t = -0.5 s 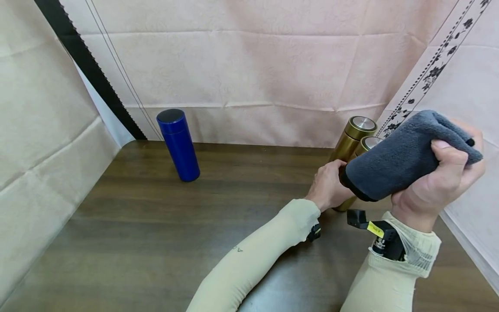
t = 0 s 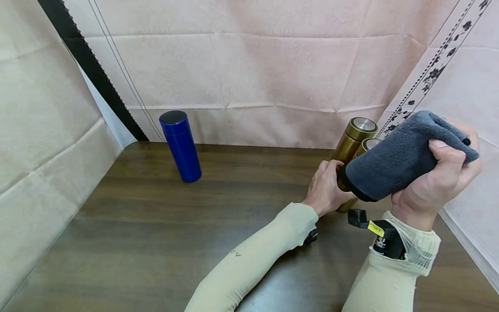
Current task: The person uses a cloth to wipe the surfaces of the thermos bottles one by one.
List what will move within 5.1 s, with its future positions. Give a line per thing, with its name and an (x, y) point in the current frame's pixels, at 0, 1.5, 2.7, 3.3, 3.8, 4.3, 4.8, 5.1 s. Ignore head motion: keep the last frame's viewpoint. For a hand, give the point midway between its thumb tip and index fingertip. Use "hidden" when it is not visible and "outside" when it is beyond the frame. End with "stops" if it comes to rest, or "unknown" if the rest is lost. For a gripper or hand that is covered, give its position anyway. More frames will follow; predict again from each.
gray cleaning cloth: (404, 156) (399, 157) (376, 156) (372, 157) (362, 157) (355, 158) (348, 159) (347, 157)
blue thermos bottle: (181, 146) (181, 146) (182, 149) (219, 156) (252, 174) (262, 181) stops
left hand: (349, 178) (200, 124) (177, 128) (215, 134) (253, 155) (265, 165) stops
right hand: (432, 135) (426, 133) (401, 127) (397, 126) (386, 125) (374, 126) (357, 125) (359, 121)

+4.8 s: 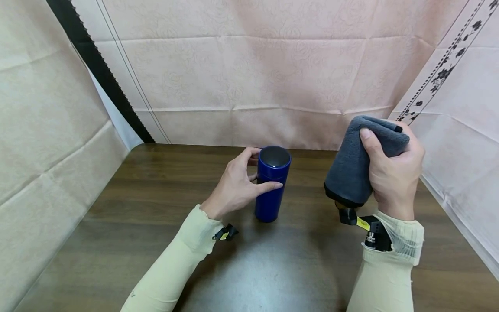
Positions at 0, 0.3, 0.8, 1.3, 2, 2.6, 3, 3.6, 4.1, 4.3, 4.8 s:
gray cleaning cloth: (356, 160) (355, 158) (349, 164) (337, 164) (314, 169) (310, 175) (303, 185) (292, 205) (286, 215) (284, 217) (292, 206)
right hand: (366, 126) (368, 122) (356, 130) (340, 131) (318, 146) (306, 176) (300, 187) (294, 204) (289, 214) (287, 217) (289, 203)

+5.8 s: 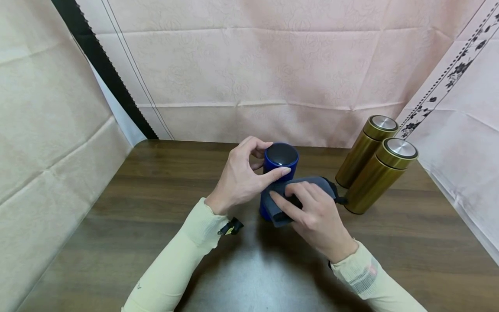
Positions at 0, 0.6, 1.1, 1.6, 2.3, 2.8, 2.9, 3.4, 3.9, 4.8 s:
gray cleaning cloth: (295, 198) (289, 215) (286, 226) (279, 227) (310, 209) (306, 189) (305, 189) (303, 190) (300, 211) (310, 196)
right hand: (280, 199) (266, 212) (265, 220) (268, 214) (306, 188) (312, 162) (312, 162) (300, 164) (286, 189) (302, 170)

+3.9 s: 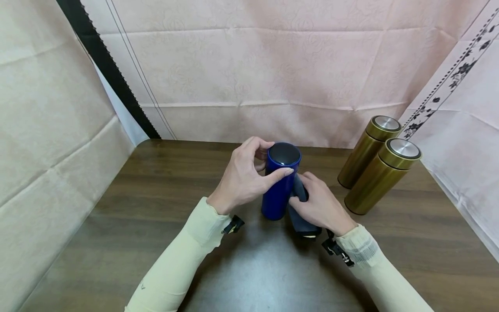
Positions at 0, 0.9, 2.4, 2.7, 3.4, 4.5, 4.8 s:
gray cleaning cloth: (302, 211) (312, 196) (299, 208) (312, 180) (303, 187) (307, 204) (316, 182)
right hand: (288, 189) (304, 170) (284, 186) (302, 162) (290, 166) (295, 175) (312, 167)

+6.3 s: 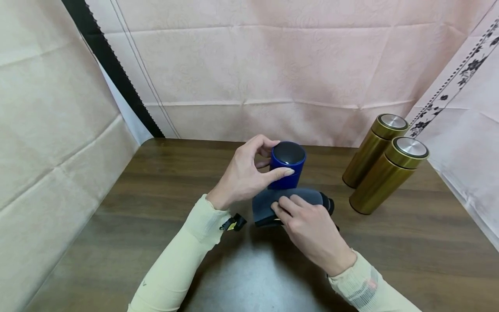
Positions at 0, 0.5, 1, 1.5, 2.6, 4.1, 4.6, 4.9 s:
gray cleaning cloth: (287, 205) (272, 226) (294, 228) (321, 193) (307, 150) (298, 154) (285, 143) (294, 139)
left hand: (284, 161) (285, 161) (284, 158) (282, 170) (282, 178) stops
right hand: (275, 213) (274, 231) (290, 225) (316, 185) (300, 147) (297, 152) (279, 140) (285, 136)

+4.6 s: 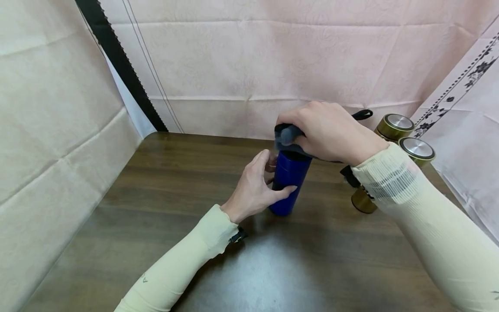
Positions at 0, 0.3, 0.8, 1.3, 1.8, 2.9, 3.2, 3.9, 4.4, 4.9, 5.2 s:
gray cleaning cloth: (292, 140) (301, 137) (310, 147) (296, 155) (298, 140) (305, 154) (289, 147) (328, 147) (334, 172) (334, 167) (330, 171)
right hand: (286, 137) (293, 134) (305, 146) (294, 151) (293, 137) (301, 152) (288, 145) (314, 137) (329, 142) (329, 148) (327, 153)

